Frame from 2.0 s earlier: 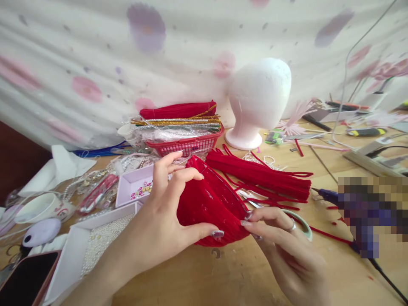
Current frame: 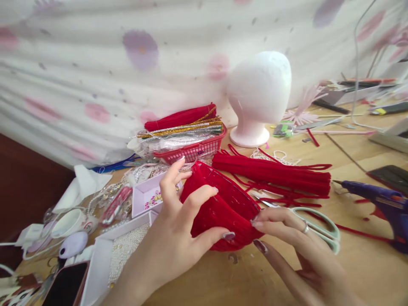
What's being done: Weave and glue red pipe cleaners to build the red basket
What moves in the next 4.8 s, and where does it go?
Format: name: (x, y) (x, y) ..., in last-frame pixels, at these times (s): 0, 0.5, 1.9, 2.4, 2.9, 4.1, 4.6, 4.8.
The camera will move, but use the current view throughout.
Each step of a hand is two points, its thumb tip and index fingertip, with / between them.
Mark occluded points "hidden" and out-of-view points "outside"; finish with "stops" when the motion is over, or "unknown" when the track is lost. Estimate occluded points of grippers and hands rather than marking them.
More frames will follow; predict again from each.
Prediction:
red pipe cleaner woven basket: (220, 208) (219, 209) (235, 238) (231, 247) (214, 235) (215, 229) stops
right hand: (266, 242)/(254, 229) (265, 241)/(252, 230) (292, 247)/(285, 246) (277, 228)/(259, 205) (264, 225)/(255, 201) unknown

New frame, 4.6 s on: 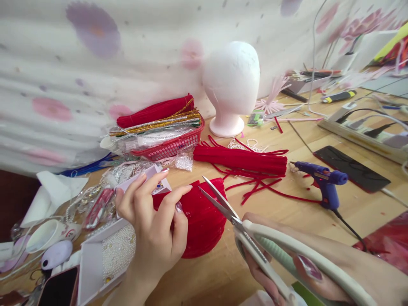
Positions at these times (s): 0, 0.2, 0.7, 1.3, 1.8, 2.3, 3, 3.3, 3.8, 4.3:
red pipe cleaner woven basket: (194, 218) (195, 217) (194, 218) (190, 223) (186, 225) (183, 224) (191, 218) (195, 218) (190, 221) (189, 224)
scissors with pale green handles: hidden hidden (232, 229) (223, 235) (223, 234) (222, 234) (261, 209) (254, 202) (267, 201) (267, 201)
left hand: (173, 209)/(189, 191) (175, 208)/(185, 189) (180, 205)/(179, 186) (184, 204)/(185, 194) (184, 206)/(187, 196) (182, 206)/(184, 195) (179, 213)/(185, 197) (179, 221)/(185, 203) (178, 246)/(188, 229) (180, 247)/(186, 239)

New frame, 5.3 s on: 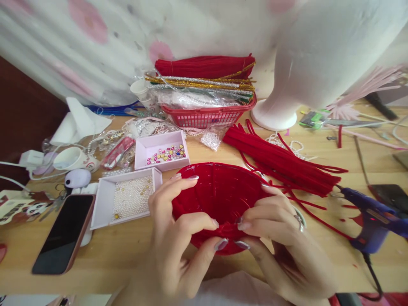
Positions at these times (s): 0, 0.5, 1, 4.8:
red pipe cleaner woven basket: (218, 207) (217, 206) (221, 222) (219, 214)
right hand: (248, 231)/(244, 235) (238, 226)/(236, 209) (248, 203)/(247, 215) unknown

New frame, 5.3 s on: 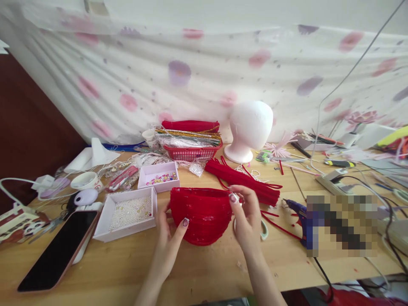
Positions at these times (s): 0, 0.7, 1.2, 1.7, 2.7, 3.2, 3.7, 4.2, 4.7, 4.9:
red pipe cleaner woven basket: (201, 215) (201, 215) (199, 214) (200, 215) (201, 213) (201, 212) (215, 193) (221, 177) (249, 156) (259, 155)
left hand: (183, 215)/(172, 202) (185, 215)/(173, 202) (197, 218)/(164, 196) (197, 219)/(167, 198) (199, 218)/(171, 199) (191, 214)/(165, 194) (217, 204)/(211, 184) (218, 181)/(206, 147) (204, 158)/(205, 127) (227, 150)/(231, 144)
right hand: (231, 195)/(232, 190) (219, 205)/(220, 206) (232, 203)/(231, 209) (241, 207)/(234, 209) (284, 203)/(273, 209) (229, 194)/(225, 204) (236, 176)/(243, 204) (251, 139)/(251, 177) (283, 136)/(286, 173) (295, 134)/(297, 171)

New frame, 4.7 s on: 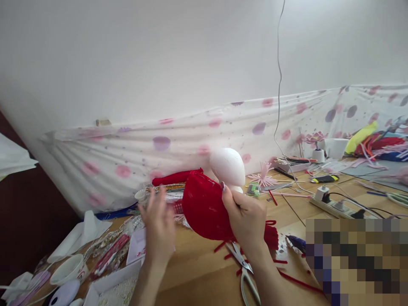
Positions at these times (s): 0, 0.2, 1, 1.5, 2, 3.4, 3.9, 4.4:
red pipe cleaner woven basket: (209, 207) (218, 203) (225, 208) (222, 204) (217, 200) (211, 210) (211, 211) (214, 211)
left hand: (175, 218)/(170, 192) (190, 207)/(190, 202) (216, 191)/(217, 196) (205, 209)/(211, 209) (200, 205)/(202, 204) (138, 198)/(101, 191) (176, 201)/(179, 201) (185, 198)/(186, 204)
right hand: (226, 186)/(242, 215) (236, 182)/(250, 211) (237, 179)/(254, 204) (239, 178)/(253, 202) (234, 177)/(245, 199) (226, 174)/(239, 195) (227, 175)/(239, 197) (230, 175)/(243, 197)

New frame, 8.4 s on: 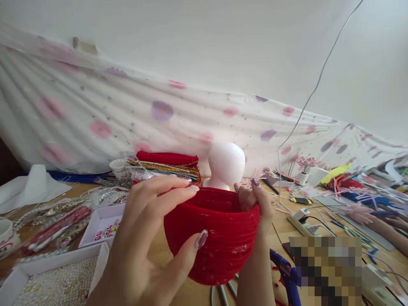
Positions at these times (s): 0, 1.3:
left hand: (189, 231)/(195, 199) (202, 233)/(200, 221)

